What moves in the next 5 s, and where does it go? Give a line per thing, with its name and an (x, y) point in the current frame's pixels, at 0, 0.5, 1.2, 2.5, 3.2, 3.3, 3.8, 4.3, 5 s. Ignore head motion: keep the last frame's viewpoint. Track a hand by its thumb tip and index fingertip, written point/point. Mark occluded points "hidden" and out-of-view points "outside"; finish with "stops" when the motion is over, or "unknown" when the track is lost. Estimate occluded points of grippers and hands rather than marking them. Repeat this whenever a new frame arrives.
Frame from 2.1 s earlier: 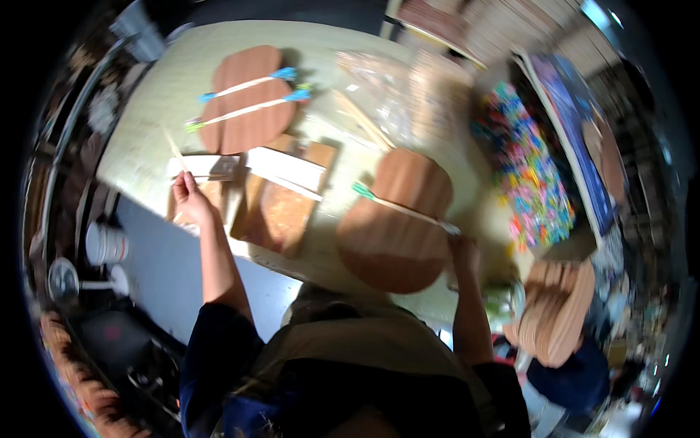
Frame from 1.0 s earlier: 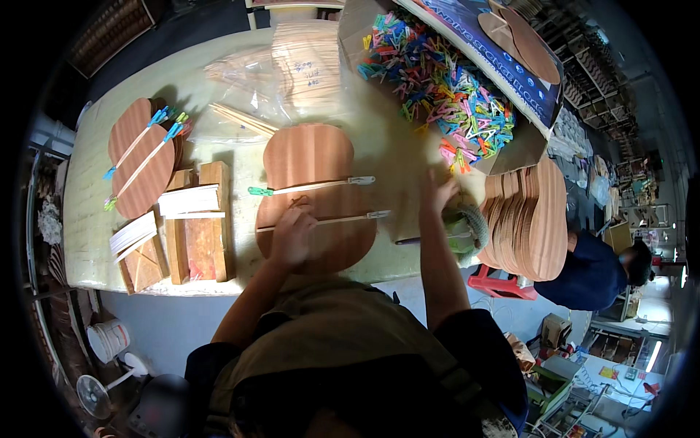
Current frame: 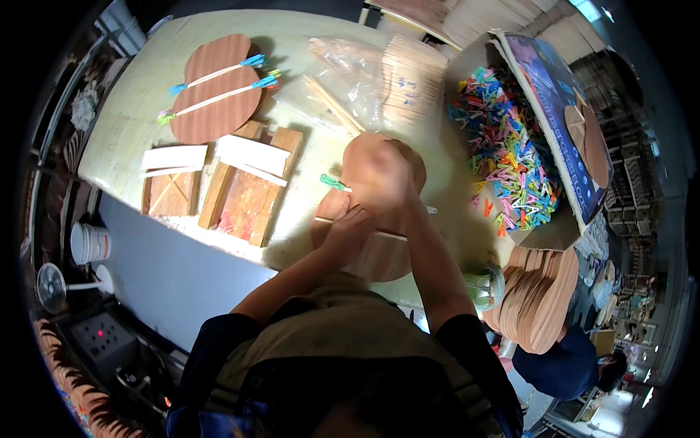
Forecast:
guitar-shaped wooden panel: (372, 208) (372, 208) (369, 205) (216, 75) stops
guitar-shaped wooden panel: (551, 301) (551, 301) (547, 299) (374, 208) stops
long wooden brace strip: (365, 229) (366, 229) (367, 228) (215, 80) stops
white clothespin: (430, 244) (430, 244) (429, 246) (267, 63) stops
yellow clothespin: (366, 200) (314, 218) (310, 214) (167, 99) stops
handful of colorful clothespins: hidden hidden hidden hidden (502, 163) (495, 156) (464, 200) (472, 215) (472, 215)
short wooden brace strip: hidden hidden hidden hidden hidden hidden (253, 169) (266, 159) (376, 194)
left hand: (371, 233)/(373, 229) (367, 230)/(374, 223) (326, 255)/(328, 251) (320, 210)/(314, 182) (271, 222)/(262, 209) (251, 213)/(242, 204) (242, 170)/(245, 166) (277, 165)/(277, 162) (383, 197)/(383, 196)
right hand: (367, 167)/(373, 166) (304, 214)/(300, 207) (546, 323)/(557, 338) (410, 257)/(407, 252) (490, 165)/(499, 157) (485, 165)/(494, 160) (454, 203)/(460, 197) (444, 230)/(446, 231) (433, 214)/(431, 214)

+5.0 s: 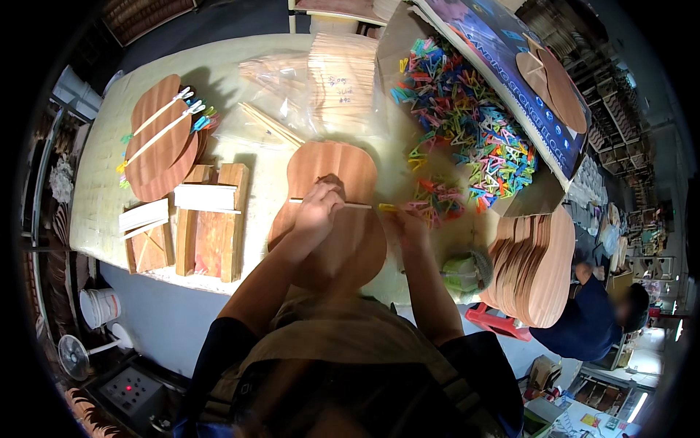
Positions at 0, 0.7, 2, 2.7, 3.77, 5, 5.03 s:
long wooden brace strip: hidden hidden (139, 229) (148, 229) (254, 235) (323, 245) (322, 245)
left hand: (338, 204)/(337, 204) (338, 205)/(337, 205) (343, 206)/(343, 202) (146, 233)/(148, 237) (268, 228)/(266, 226) (329, 241)/(327, 239) (330, 241)/(328, 239)
right hand: (400, 206)/(397, 207) (404, 186)/(415, 173) (353, 151)/(353, 140) (404, 220)/(410, 216) (404, 215)/(412, 215) (397, 179)/(404, 181) (384, 175)/(391, 175)

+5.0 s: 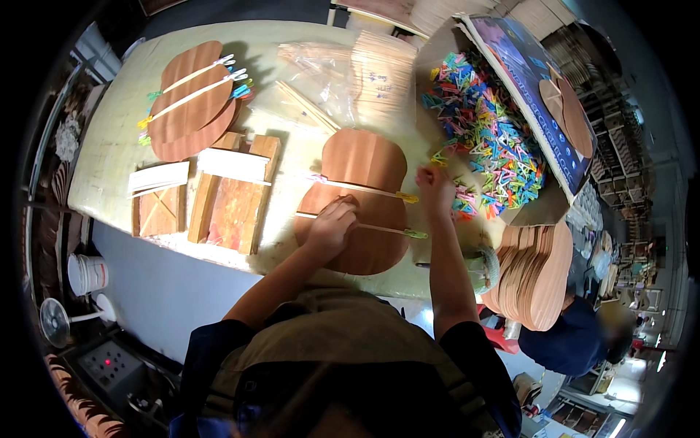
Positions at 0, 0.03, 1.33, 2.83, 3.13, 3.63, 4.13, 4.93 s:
guitar-shaped wooden panel: (357, 201) (357, 201) (357, 201) (184, 97) stops
guitar-shaped wooden panel: (549, 277) (549, 277) (549, 277) hidden (492, 202) (349, 201) stops
short wooden brace strip: (362, 188) (362, 188) (362, 188) (181, 82) stops
yellow clothespin: (407, 197) (407, 197) (407, 197) (220, 62) stops
pink clothespin: (317, 177) (317, 177) hidden (146, 104) stops
long wooden brace strip: (354, 224) (353, 224) (334, 219) (183, 102) stops
green clothespin: (415, 233) (415, 233) hidden (234, 75) stops
pink clothespin: (428, 177) (419, 171) (283, 205) (135, 135) stops
short wooden brace strip: hidden hidden hidden hidden hidden (234, 180) (237, 178) (356, 188)
left hand: (354, 225)/(353, 223) (354, 225)/(353, 222) (354, 222)/(362, 213) (158, 140)/(155, 141) (177, 141)/(155, 141) (253, 211)/(247, 201) (227, 175)/(229, 177) (364, 191)/(364, 191)
right hand: (420, 176)/(426, 178) (409, 170)/(415, 171) (275, 193)/(274, 194) unknown

